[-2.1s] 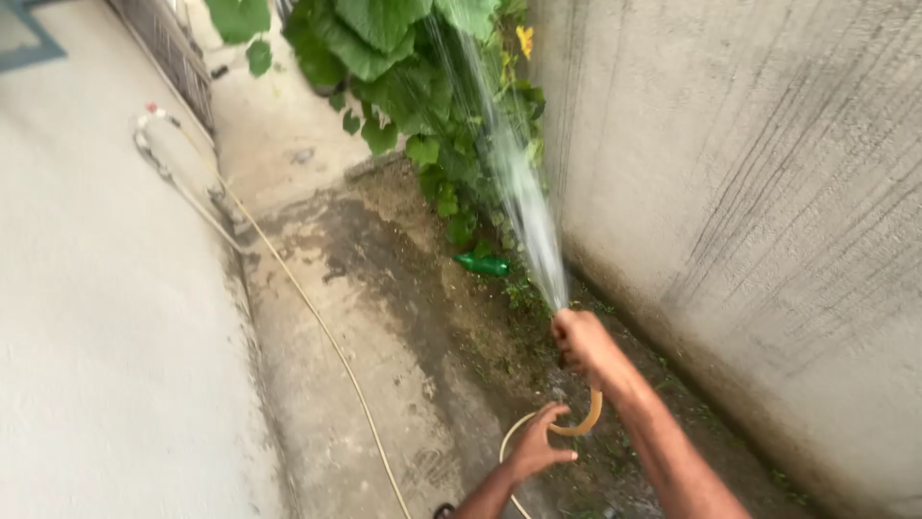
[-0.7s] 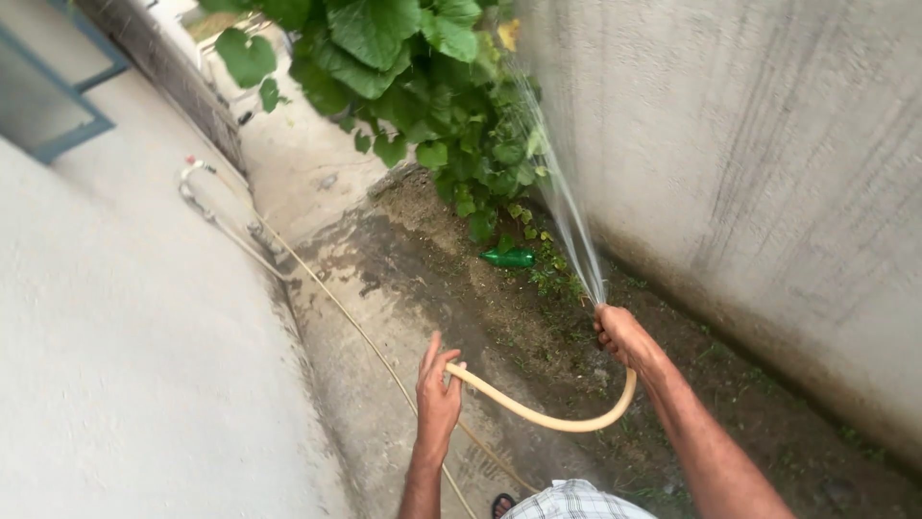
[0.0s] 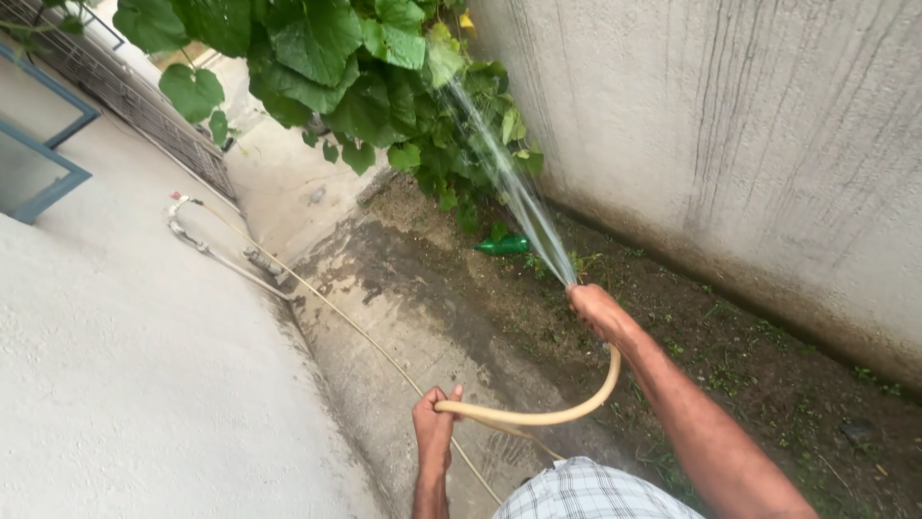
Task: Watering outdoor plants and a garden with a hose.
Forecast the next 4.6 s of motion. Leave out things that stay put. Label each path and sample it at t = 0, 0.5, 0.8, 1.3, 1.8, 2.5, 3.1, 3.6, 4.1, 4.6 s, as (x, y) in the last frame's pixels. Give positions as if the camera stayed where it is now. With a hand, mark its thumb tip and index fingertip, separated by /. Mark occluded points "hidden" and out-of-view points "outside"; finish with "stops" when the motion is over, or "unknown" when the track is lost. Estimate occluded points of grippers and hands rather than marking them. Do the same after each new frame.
yellow garden hose: (547, 418) (558, 430) (571, 434) (577, 439) (578, 441) (582, 445) (582, 444) (579, 448) (579, 452) (565, 443)
left hand: (458, 388)/(446, 411) (469, 385)/(455, 389) (474, 371)/(462, 372) (486, 375)/(472, 375) (484, 375)/(471, 374) (484, 377)/(470, 378) (487, 378)/(473, 379) (487, 380)/(474, 380) (487, 383)/(474, 383) (465, 374)/(452, 378)
right hand: (569, 289)/(575, 307) (587, 310)/(591, 320) (593, 321)/(597, 331) (598, 334)/(600, 345) (594, 341)/(599, 350) (600, 352)/(603, 362) (603, 349)/(604, 361) (598, 362)/(602, 372) (592, 369)/(596, 376) (569, 332)/(575, 341)

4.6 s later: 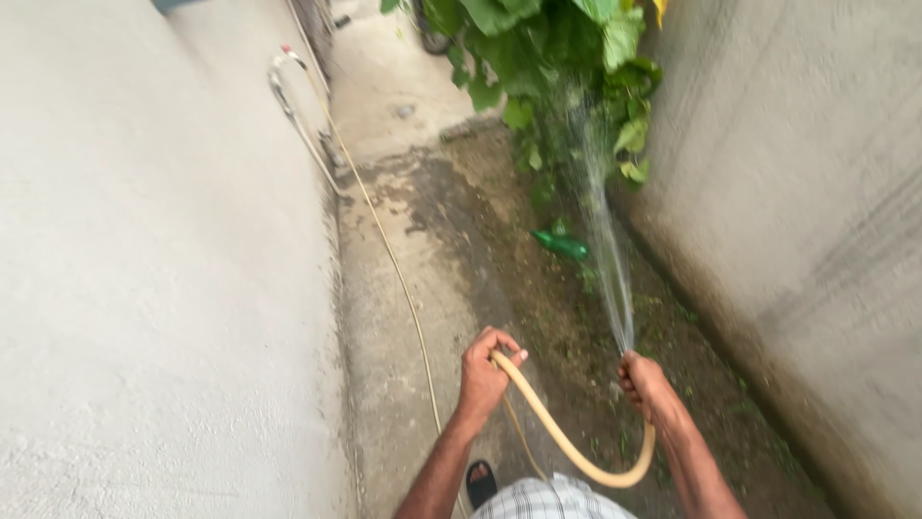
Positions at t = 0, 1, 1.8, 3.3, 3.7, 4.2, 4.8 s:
yellow garden hose: (582, 463) (550, 419) (590, 460) (600, 482) (594, 480) (583, 476) (582, 478)
left hand: (525, 353)/(512, 351) (526, 358)/(514, 356) (531, 362)/(518, 358) (552, 377)/(543, 372) (552, 372)/(542, 367) (542, 374)/(531, 370) (545, 380)/(534, 374)
right hand: (623, 362)/(625, 373) (650, 325)/(650, 340) (662, 342)/(660, 356) (654, 397)/(649, 411) (649, 380)/(642, 394) (629, 384)/(627, 396) (618, 408)/(616, 417)

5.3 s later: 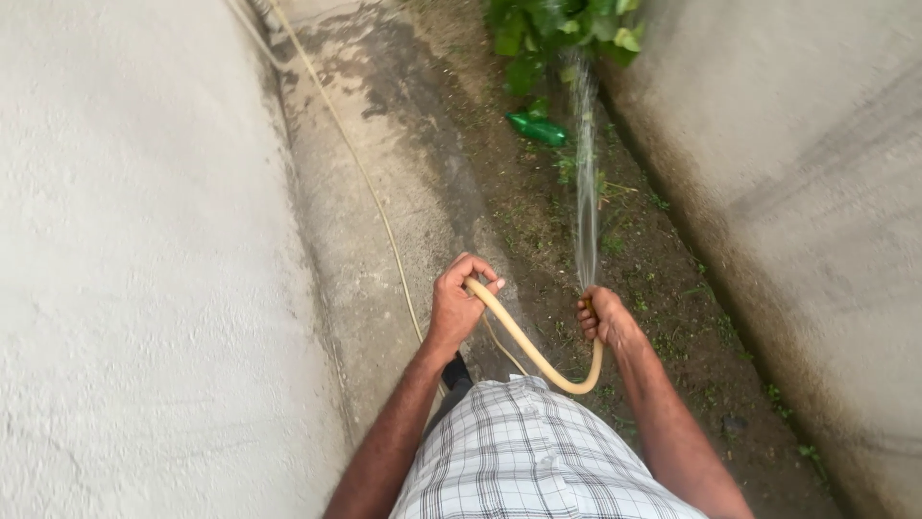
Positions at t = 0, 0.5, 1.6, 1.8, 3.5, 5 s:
yellow garden hose: (547, 371) (513, 320) (401, 113) (381, 62) outside outside
left hand: (501, 283)/(489, 279) (450, 224)/(437, 221) (340, 14)/(331, 11) outside outside outside
right hand: (583, 295)/(586, 304) (543, 249)/(544, 256) (444, 95)/(442, 98) (435, 59)/(434, 62) outside outside

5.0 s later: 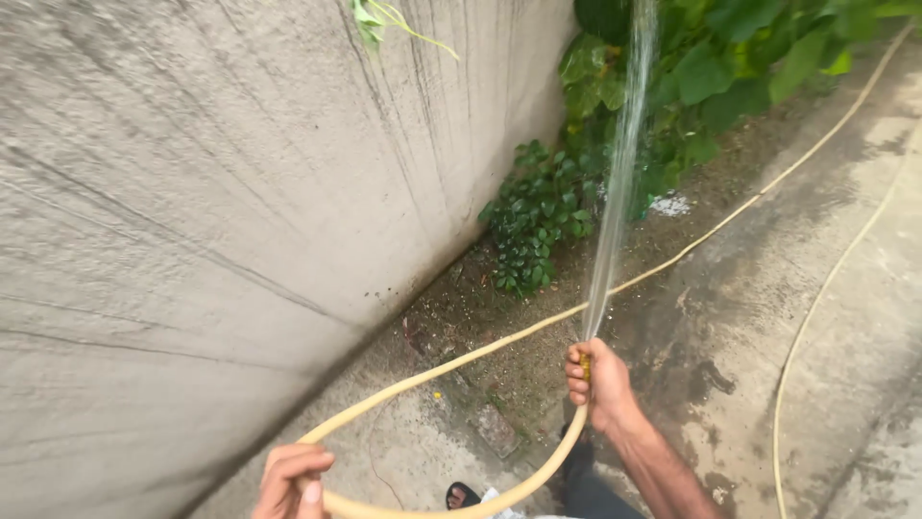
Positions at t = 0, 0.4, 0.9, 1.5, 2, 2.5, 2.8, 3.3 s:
yellow garden hose: (461, 513) (535, 518) (536, 514) (460, 501) (486, 516) outside (553, 496) (573, 490)
left hand: (316, 474)/(320, 457) (345, 495)/(353, 460) (314, 484)/(314, 460) (250, 428)/(241, 403) (258, 424)/(255, 409) (267, 408)/(290, 399) (277, 368)/(298, 370) (288, 331)/(315, 337)
right hand: (584, 343)/(580, 355) (600, 345)/(595, 360) (579, 348)/(581, 366) (457, 382)/(458, 404) (494, 406)/(494, 431) (586, 415)/(584, 436) (582, 407)/(582, 432) (623, 408)/(614, 427)

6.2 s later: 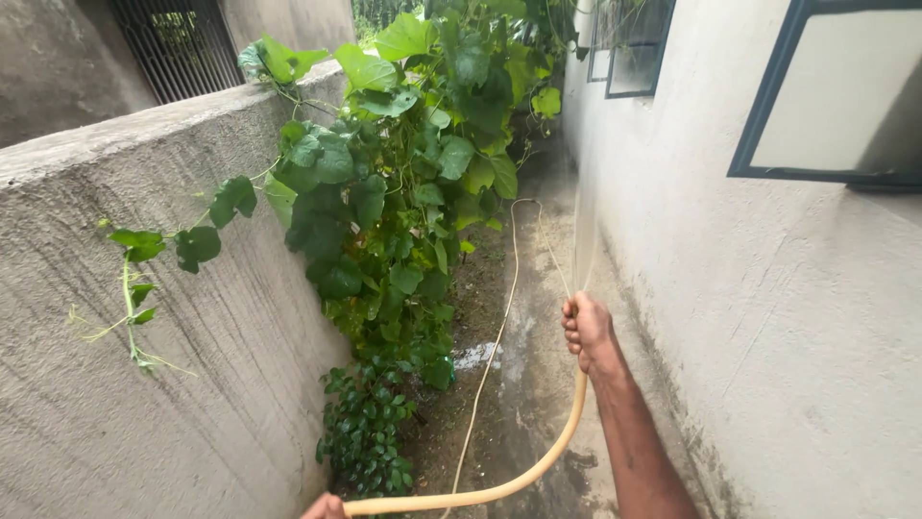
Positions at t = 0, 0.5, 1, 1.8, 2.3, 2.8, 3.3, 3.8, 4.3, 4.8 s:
yellow garden hose: (497, 493) (566, 489) (575, 492) (553, 511) outside outside outside outside outside outside
right hand: (575, 300)/(568, 313) (564, 351)/(557, 365) (588, 366)/(582, 378) (558, 363)/(555, 376) (547, 381)/(543, 395) (554, 393)/(550, 406) (545, 403)/(541, 415) (529, 416)/(529, 429) (510, 425)/(509, 437) (503, 436)/(504, 447)

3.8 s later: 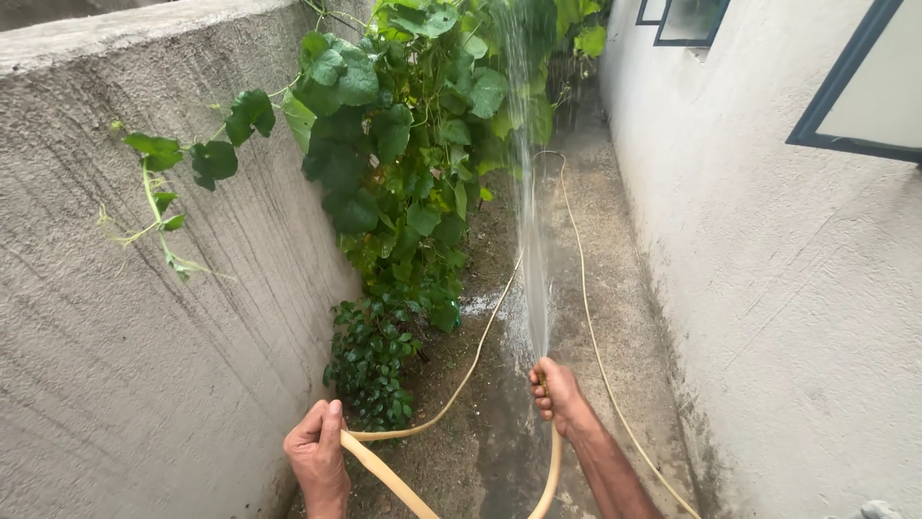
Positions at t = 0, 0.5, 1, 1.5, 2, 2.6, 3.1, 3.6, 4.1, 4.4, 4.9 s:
yellow garden hose: (542, 509) (530, 518) outside outside outside outside outside outside outside outside outside
left hand: (336, 404)/(337, 433) (328, 409)/(329, 440) (328, 411)/(328, 441) (331, 412)/(329, 443) (338, 416)/(337, 446) (337, 422)/(336, 452) (340, 425)/(337, 456) (341, 429)/(340, 461) (344, 432)/(339, 465) stops
right hand: (537, 368)/(536, 380) (516, 375)/(515, 386) (508, 384)/(509, 395) (502, 389)/(502, 401) (500, 380)/(500, 391) (483, 398)/(484, 406) (481, 403)/(484, 413) (488, 419)/(491, 429) (491, 436)/(496, 447) (491, 447)/(496, 457) (507, 464)/(511, 474)

